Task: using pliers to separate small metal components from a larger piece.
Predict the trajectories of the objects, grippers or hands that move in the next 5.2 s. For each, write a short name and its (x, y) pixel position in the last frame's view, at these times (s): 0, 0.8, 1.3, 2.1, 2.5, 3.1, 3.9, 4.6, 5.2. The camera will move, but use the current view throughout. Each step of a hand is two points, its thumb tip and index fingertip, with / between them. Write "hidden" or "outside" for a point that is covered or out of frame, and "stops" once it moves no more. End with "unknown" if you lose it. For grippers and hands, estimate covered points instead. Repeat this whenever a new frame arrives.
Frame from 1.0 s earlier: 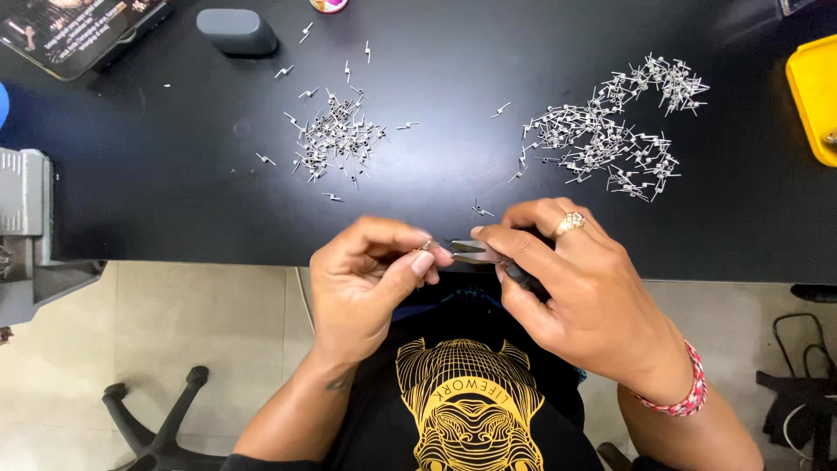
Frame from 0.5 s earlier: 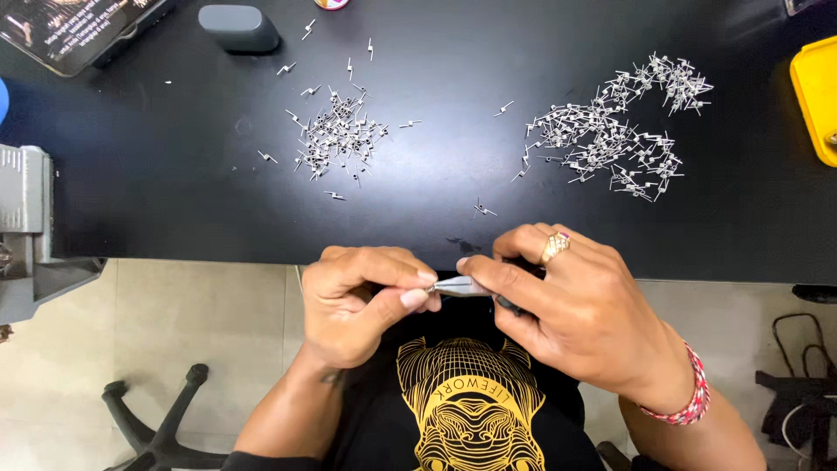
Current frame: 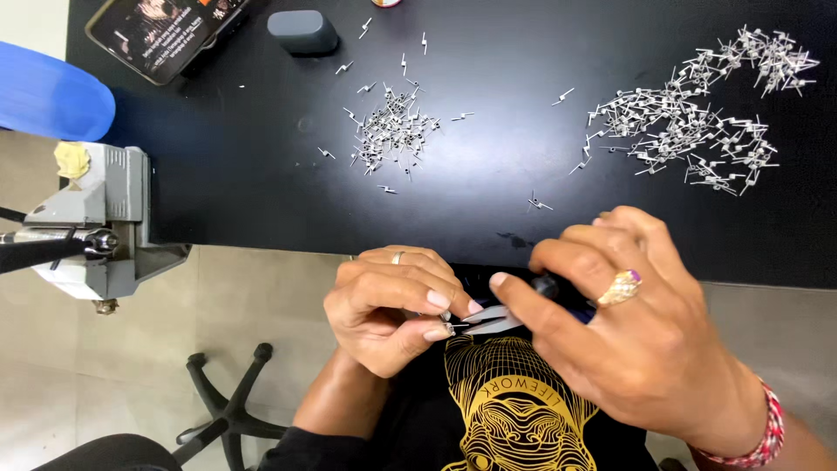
black-handled needle-nose pliers: (507, 317) (568, 224) (575, 213) (547, 230) (529, 226) (543, 240) (554, 265) (524, 196) (595, 220)
small silver metal component: (539, 203) (539, 203) (527, 211) (480, 204) (481, 210) (491, 220) (509, 252) (349, 72) (349, 72)
left hand: (448, 320)/(440, 302) (349, 169)/(341, 171) (488, 239)/(496, 226) (472, 213)/(482, 212) (471, 218)/(481, 216) (500, 233)/(484, 214) (500, 265)/(495, 260) (442, 218)/(447, 199) (521, 247)/(520, 247)
right hand: (531, 301)/(503, 280) (577, 225)/(562, 220) (541, 216)/(554, 214) (561, 234)/(532, 214) (549, 231)/(515, 207) (562, 261)/(530, 230) (561, 272)/(540, 252) (543, 212)/(526, 200) (548, 235)/(572, 235)

